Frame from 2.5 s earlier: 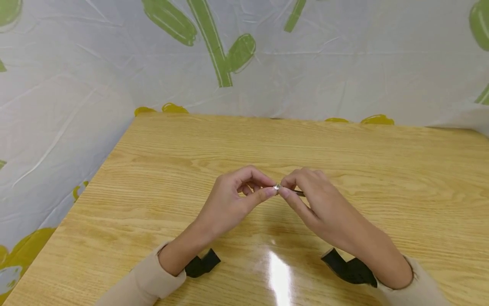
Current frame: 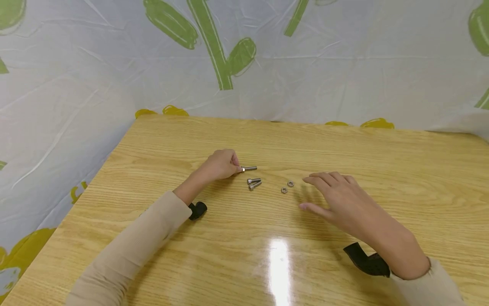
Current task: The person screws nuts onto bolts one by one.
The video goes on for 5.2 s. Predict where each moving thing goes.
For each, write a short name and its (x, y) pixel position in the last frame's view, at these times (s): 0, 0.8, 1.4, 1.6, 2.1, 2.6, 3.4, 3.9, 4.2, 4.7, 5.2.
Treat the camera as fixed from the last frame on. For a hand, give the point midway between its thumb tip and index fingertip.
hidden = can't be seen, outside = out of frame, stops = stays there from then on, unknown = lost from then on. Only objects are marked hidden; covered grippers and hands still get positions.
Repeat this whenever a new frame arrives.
steel bolt: (254, 180) (254, 180) (255, 179) (254, 177) (258, 181) (264, 193) (269, 191) (271, 186) (277, 187) (280, 187) (282, 187)
left hand: (247, 168) (258, 182) (258, 181) (256, 179) (261, 185) (266, 197) (270, 194) (273, 189) (278, 190) (280, 190) (282, 188)
right hand: (309, 192) (311, 191) (311, 191) (311, 191) (311, 186) (299, 183) (300, 185) (303, 187) (301, 190) stops

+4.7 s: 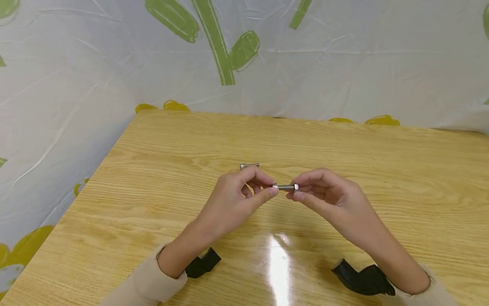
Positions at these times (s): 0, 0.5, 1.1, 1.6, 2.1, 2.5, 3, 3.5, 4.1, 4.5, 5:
steel bolt: (283, 187) (286, 187) (287, 188) (286, 189) (286, 188) (287, 188) (286, 187) (287, 186) (288, 188) (288, 187) (292, 193)
steel hex nut: (296, 187) (297, 188) (298, 191) (298, 191) (298, 189) (299, 190) (298, 187) (299, 187) (300, 189) (300, 188) (304, 196)
right hand: (304, 190) (304, 191) (306, 199) (304, 198) (305, 191) (308, 193) (306, 185) (308, 191) (307, 190) (308, 193) (310, 198)

